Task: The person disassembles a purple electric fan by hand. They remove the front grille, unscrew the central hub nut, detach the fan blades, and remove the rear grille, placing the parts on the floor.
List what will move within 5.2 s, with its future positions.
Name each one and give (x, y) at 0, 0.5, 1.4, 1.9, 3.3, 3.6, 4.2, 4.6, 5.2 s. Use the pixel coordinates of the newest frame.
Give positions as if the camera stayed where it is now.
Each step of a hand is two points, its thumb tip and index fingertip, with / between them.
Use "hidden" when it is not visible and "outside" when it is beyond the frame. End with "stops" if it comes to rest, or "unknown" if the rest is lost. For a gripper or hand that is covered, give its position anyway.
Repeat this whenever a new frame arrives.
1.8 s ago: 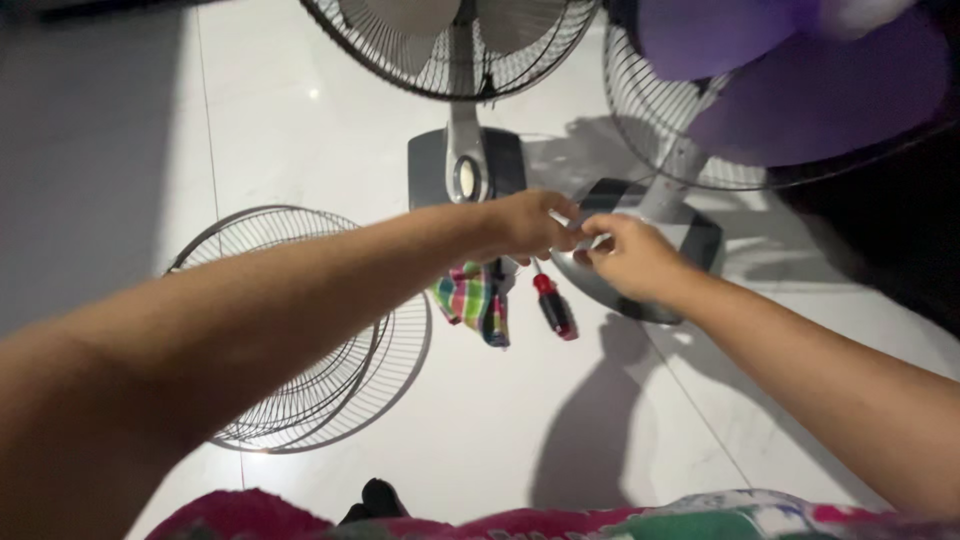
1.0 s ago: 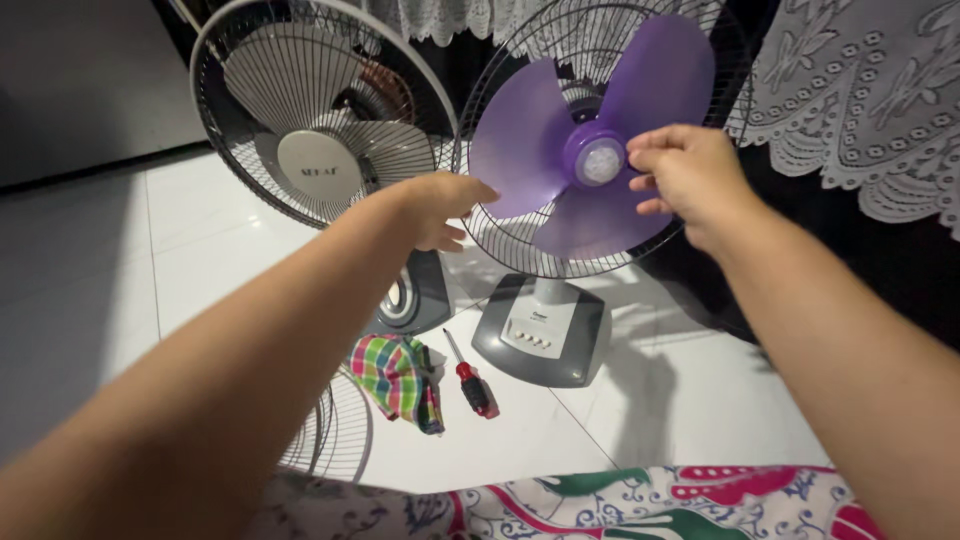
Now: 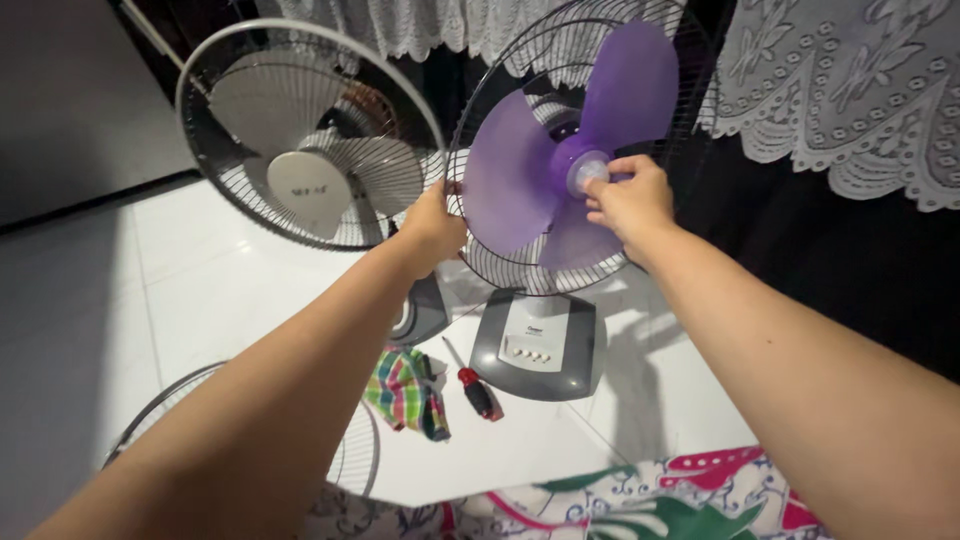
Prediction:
purple three-blade fan propeller: (578, 162) (564, 178) (572, 179) (571, 177) (578, 179) (573, 178) (569, 174) (567, 174) (570, 182)
translucent white hub nut: (590, 174) (578, 193) stops
gray-based table fan with black rear grille: (546, 274) (535, 293) (535, 293) (535, 293) (532, 289) (532, 290) (527, 284) (525, 280) (532, 286)
left hand: (461, 228)/(464, 192) (447, 257)/(448, 210) (539, 226)/(541, 140) (544, 235)/(519, 267) (436, 165)/(440, 158) (426, 168)/(428, 159) (425, 166)/(427, 158) (422, 168)/(422, 157) (439, 179)/(428, 146)
right hand: (588, 188)/(607, 171) (577, 202)/(597, 185) (580, 203)/(605, 182) (580, 216)/(586, 184) (615, 200)/(642, 165) (595, 267)/(584, 283) (617, 183)/(652, 122) (608, 186)/(609, 113) (597, 204)/(600, 209)

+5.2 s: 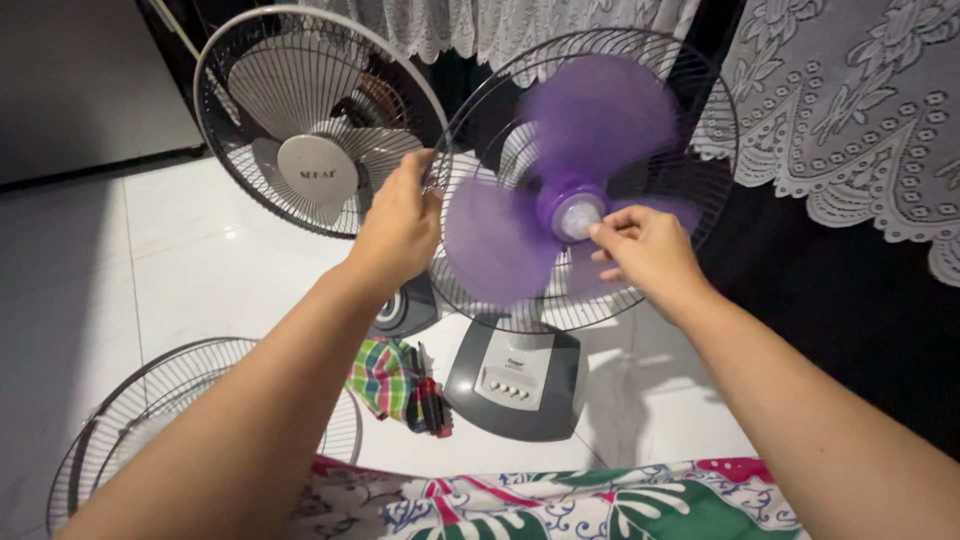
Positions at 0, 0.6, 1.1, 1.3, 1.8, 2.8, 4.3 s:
left hand: (438, 188)/(430, 154) (468, 204)/(485, 125) (485, 223)/(500, 146) (488, 228)/(493, 145) (498, 212)/(463, 118) (477, 205)/(465, 131) (478, 201)/(482, 172)
right hand: (596, 228)/(598, 233) (583, 224)/(592, 221) (568, 227)/(584, 202) (575, 239)/(577, 205) (572, 224)/(598, 204) (568, 228)/(592, 205) (588, 196)/(609, 212)

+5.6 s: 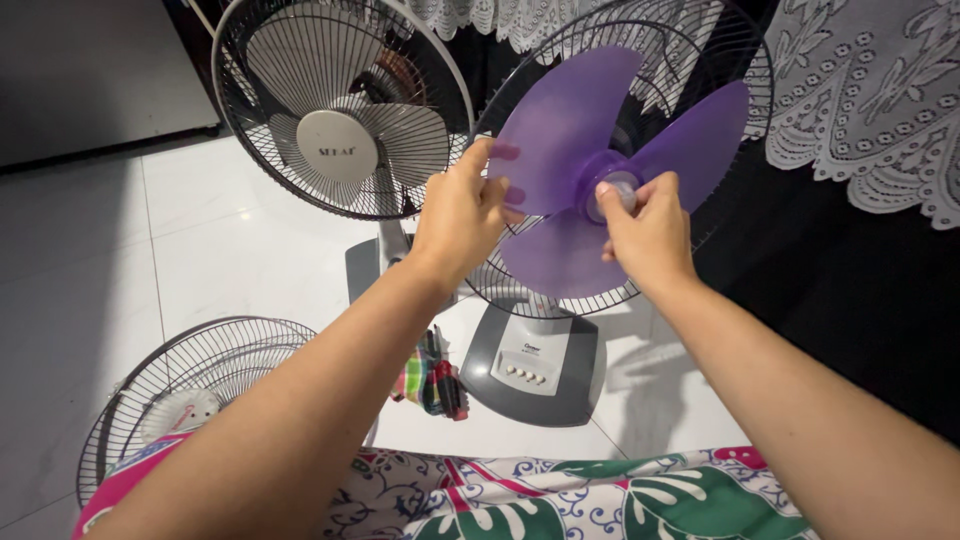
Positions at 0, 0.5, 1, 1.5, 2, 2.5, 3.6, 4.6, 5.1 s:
right hand: (602, 188)/(635, 202) (601, 220)/(622, 183) (592, 215)/(619, 187) (595, 209)/(625, 192) (599, 216)/(628, 180) (601, 216)/(623, 179) (601, 210)/(628, 180) (599, 217)/(637, 195) (599, 219)/(615, 191)

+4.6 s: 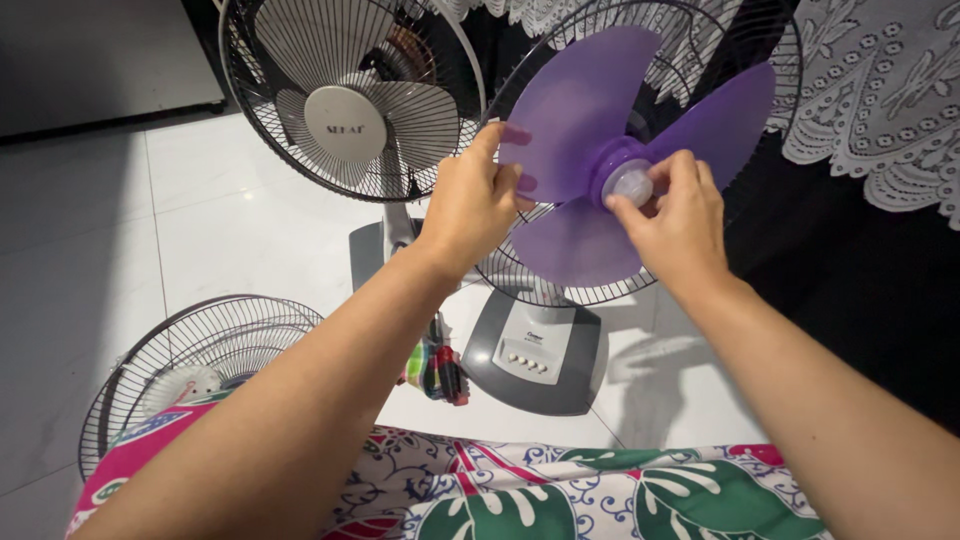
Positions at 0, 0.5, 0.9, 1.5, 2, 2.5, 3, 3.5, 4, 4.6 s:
right hand: (613, 203)/(654, 181) (614, 205)/(632, 176) (615, 190)/(655, 176) (611, 188)/(661, 173) (616, 190)/(654, 171) (612, 204)/(654, 180) (627, 188)/(676, 191) (688, 105)/(705, 81) (689, 130)/(689, 104) (617, 205)/(659, 182)

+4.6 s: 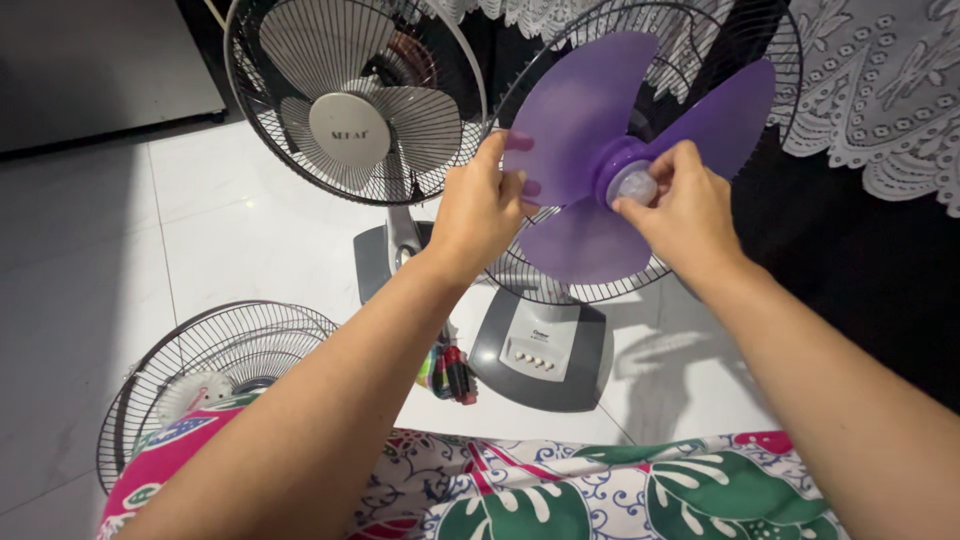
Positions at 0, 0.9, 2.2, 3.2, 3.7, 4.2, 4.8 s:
right hand: (618, 203)/(659, 179) (620, 193)/(656, 190) (607, 213)/(665, 171) (603, 203)/(662, 156) (607, 202)/(664, 156) (606, 206)/(668, 163) (604, 217)/(656, 161)

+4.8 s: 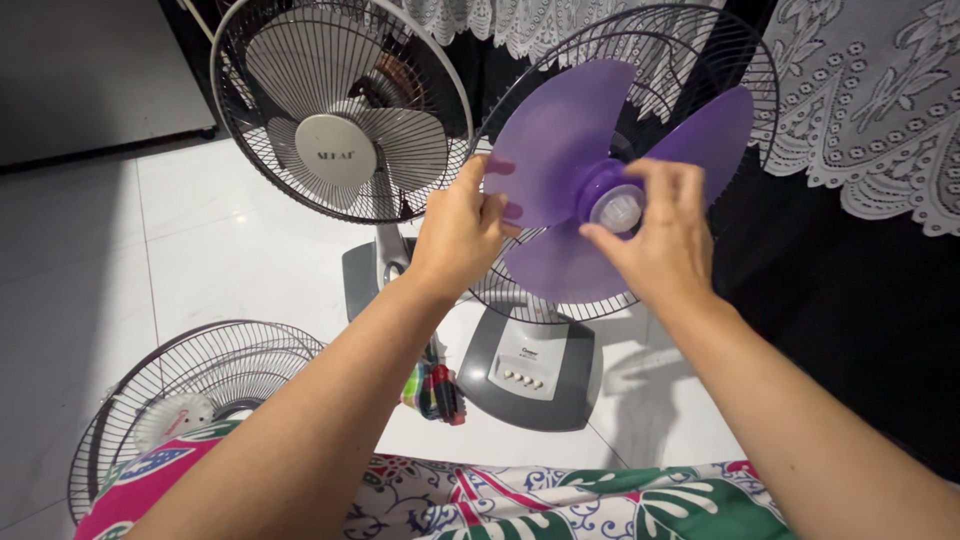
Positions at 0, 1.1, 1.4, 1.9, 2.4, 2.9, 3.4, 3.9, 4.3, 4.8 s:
left hand: (501, 198)/(508, 168) (499, 198)/(506, 168) (497, 196)/(506, 168) (500, 195)/(507, 168) (502, 193)/(509, 163) (503, 195)/(510, 165) (503, 192)/(510, 163) (500, 194)/(507, 166) (500, 177)/(511, 162) (492, 166)/(511, 164)
right hand: (591, 233)/(640, 179) (585, 233)/(624, 184) (610, 196)/(650, 210) (609, 198)/(649, 202) (611, 198)/(645, 206) (610, 196)/(644, 206) (614, 199)/(647, 206) (612, 201)/(645, 211) (599, 211)/(644, 188) (599, 208)/(645, 189)

